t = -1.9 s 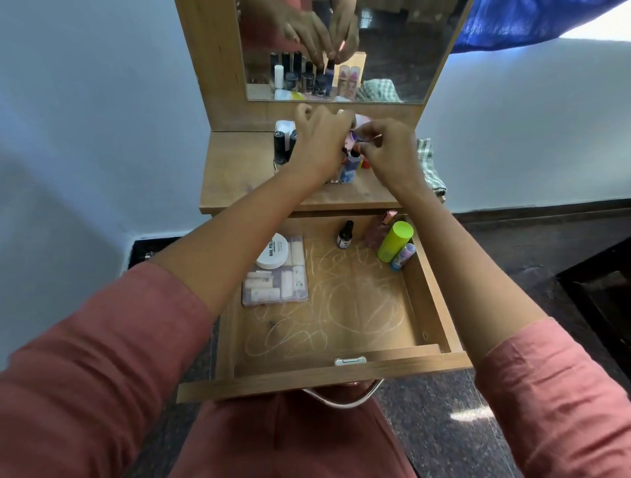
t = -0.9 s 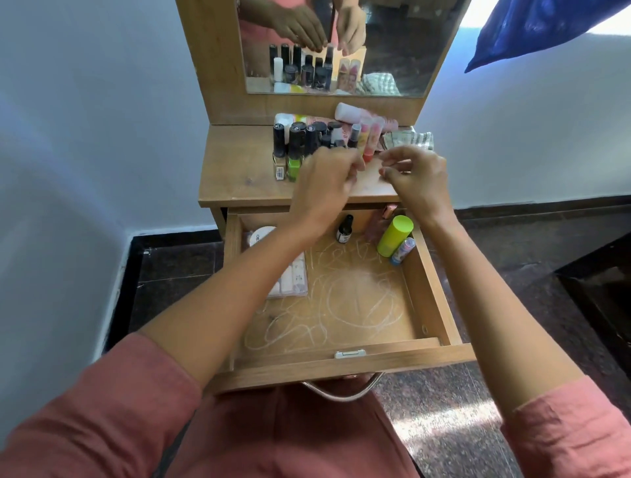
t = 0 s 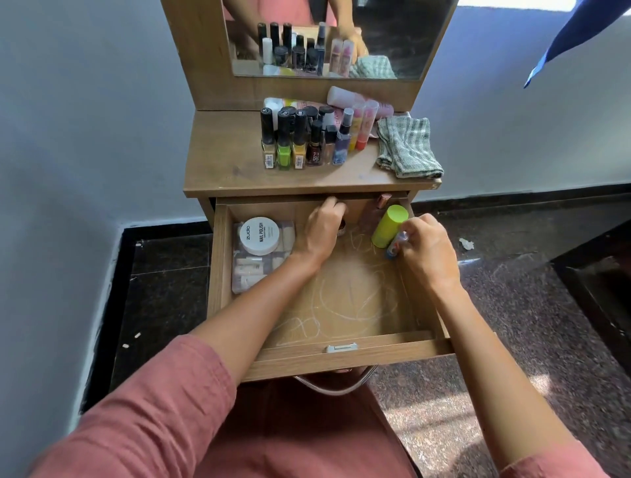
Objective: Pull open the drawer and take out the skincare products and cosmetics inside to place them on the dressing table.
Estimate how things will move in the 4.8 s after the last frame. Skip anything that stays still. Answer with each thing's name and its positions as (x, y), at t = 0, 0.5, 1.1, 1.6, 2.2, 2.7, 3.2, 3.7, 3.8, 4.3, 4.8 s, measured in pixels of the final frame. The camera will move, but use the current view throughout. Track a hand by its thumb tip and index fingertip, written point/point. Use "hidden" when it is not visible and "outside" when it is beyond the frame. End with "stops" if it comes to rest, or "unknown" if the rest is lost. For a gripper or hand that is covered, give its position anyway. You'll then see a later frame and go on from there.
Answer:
small black bottle with white label: (341, 225) (357, 223) (367, 138) (354, 146) (355, 148) (356, 138) stops
pink and blue lip balm tube: (396, 244) (386, 236) (384, 133) (370, 127) (371, 124) (377, 131) stops
lime green bottle: (389, 226) (389, 226) (389, 226) (389, 226) (389, 226) (389, 226) (389, 226) (386, 228) (386, 228) (382, 239) (372, 218)
pink perfume bottle: (374, 214) (374, 214) (374, 214) (374, 214) (374, 214) (374, 214) (374, 214) (379, 210) (379, 210) (369, 220) (353, 199)
left hand: (332, 217)/(340, 212) (357, 210)/(360, 197) (382, 106)/(380, 93) (357, 104)/(360, 100) (358, 97)/(365, 99) (376, 158)/(383, 153) (353, 228)/(360, 208) (371, 221)/(375, 203) (372, 222)/(376, 204) (366, 230)/(367, 216) (341, 209)/(351, 185)
right hand: (406, 241)/(405, 232) (405, 227)/(393, 217) (397, 122)/(394, 103) (381, 122)/(377, 108) (382, 121)/(380, 104) (400, 151)/(397, 138) (386, 234)/(401, 208) (388, 235)/(395, 212) (387, 236)/(393, 212) (382, 245)/(382, 223) (371, 222)/(382, 190)

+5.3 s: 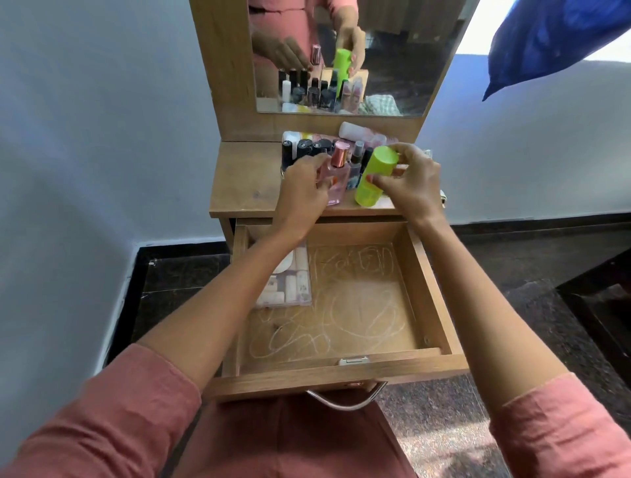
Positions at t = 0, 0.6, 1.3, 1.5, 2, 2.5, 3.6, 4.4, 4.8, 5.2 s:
clear plastic box: (288, 282) (288, 282) (288, 282) (288, 282) (274, 279) (278, 277) (304, 288) (286, 265) (241, 207) (236, 192)
round white jar: (282, 260) (282, 260) (282, 260) (282, 260) (282, 260) (282, 260) (296, 263) (279, 231) (230, 178) (230, 169)
left hand: (329, 177)/(335, 158) (330, 182)/(330, 155) (300, 274)/(308, 258) (296, 302)/(304, 270) (288, 296)/(299, 273) (294, 293)/(302, 273) (296, 261)/(282, 255) (277, 226)/(254, 221) (224, 170)/(205, 175) (224, 161)/(216, 158)
right hand: (367, 174)/(387, 146) (357, 179)/(377, 151) (345, 252)/(338, 246) (312, 293)/(315, 282) (304, 300)/(308, 286) (306, 287)/(310, 292) (322, 301)/(333, 303) (321, 284)/(321, 282) (268, 237)/(274, 214) (263, 218)/(261, 211)

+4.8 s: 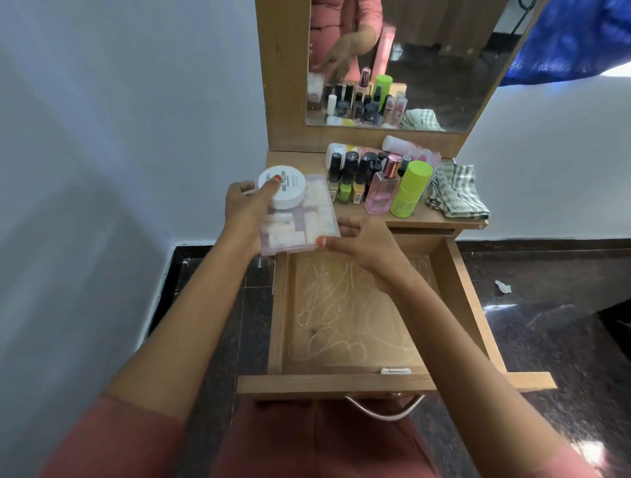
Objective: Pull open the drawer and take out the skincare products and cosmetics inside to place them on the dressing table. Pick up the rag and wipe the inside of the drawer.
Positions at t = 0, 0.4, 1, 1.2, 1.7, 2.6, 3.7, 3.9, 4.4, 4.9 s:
clear plastic box: (298, 215) (289, 200) (292, 188) (294, 181) stops
round white jar: (282, 186) (279, 178) (282, 164) (283, 156) stops
green checkered rag: (457, 192) (457, 192) (457, 192) (457, 192) (457, 192) (457, 192) (456, 188) (460, 192) (452, 249) (380, 292)
left hand: (278, 179)/(257, 183) (275, 170)/(266, 166) (300, 177)/(278, 152) (301, 169)/(278, 144) (303, 166)/(279, 143) (346, 207)/(344, 192) (451, 204)/(446, 191) (454, 214)/(453, 203) (434, 251)/(421, 236) (362, 273)/(356, 270)
right hand: (318, 244)/(322, 222) (310, 226)/(308, 218) (314, 215)/(308, 201) (313, 234)/(307, 216) (311, 200)/(305, 182) (398, 236)/(387, 228) (458, 199)/(467, 205) (467, 207)/(470, 212) (463, 257)/(457, 242) (383, 282)/(382, 278)

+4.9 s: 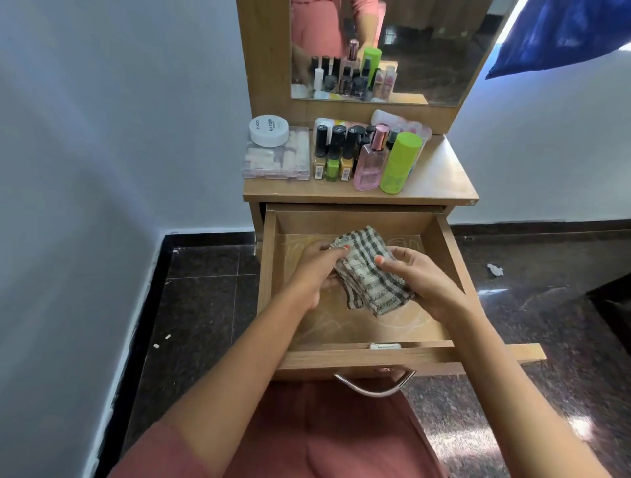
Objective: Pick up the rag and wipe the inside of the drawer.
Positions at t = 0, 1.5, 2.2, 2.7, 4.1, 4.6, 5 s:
green checkered rag: (370, 270) (330, 257) (317, 257) (401, 256) (406, 282) (401, 260) (352, 259)
left hand: (351, 250)/(345, 248) (274, 242)/(270, 210) stops
right hand: (372, 259)/(371, 256) (308, 257)/(324, 233) (297, 262)/(302, 235) (381, 257)/(389, 237) (394, 283)/(410, 264) (395, 257)/(404, 241) (340, 261)/(341, 234)

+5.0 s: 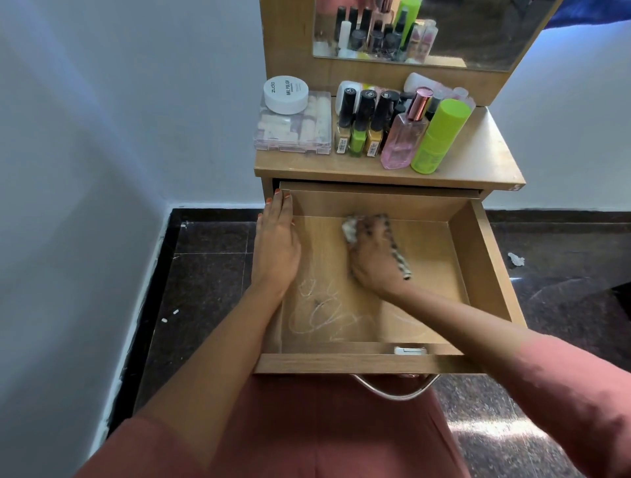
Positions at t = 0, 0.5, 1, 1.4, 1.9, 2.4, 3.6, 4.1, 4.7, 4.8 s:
green checkered rag: (373, 244) (323, 246) (323, 280) (323, 279) (320, 311) (368, 310) (406, 312) (344, 270) (341, 280) (337, 283)
right hand: (359, 246)/(361, 217) (298, 245)/(297, 217) (318, 295)/(294, 273) (309, 286)/(293, 274) (325, 318)/(305, 332) (368, 325)/(347, 337) (413, 324)/(388, 336) (333, 279)/(324, 277) (321, 312)/(308, 272) (323, 310)/(306, 273)

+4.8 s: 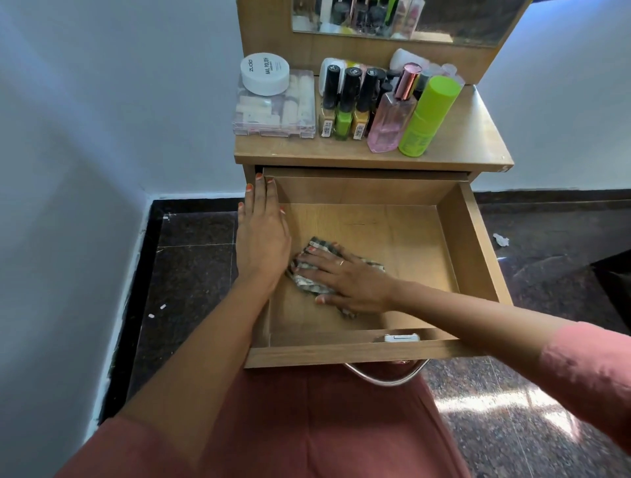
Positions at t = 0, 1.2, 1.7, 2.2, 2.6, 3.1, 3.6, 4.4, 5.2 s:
green checkered rag: (326, 272) (427, 289) (415, 230) (322, 264) (417, 254) (309, 296) (414, 306) (414, 283) (320, 308)
right hand: (313, 301)/(294, 263) (423, 291)/(430, 267) (424, 235)/(414, 205) (301, 275)/(285, 241) (421, 258)/(401, 228) (319, 300)/(305, 283) (442, 310)/(416, 311) (442, 281)/(413, 264) (340, 313)/(319, 306)

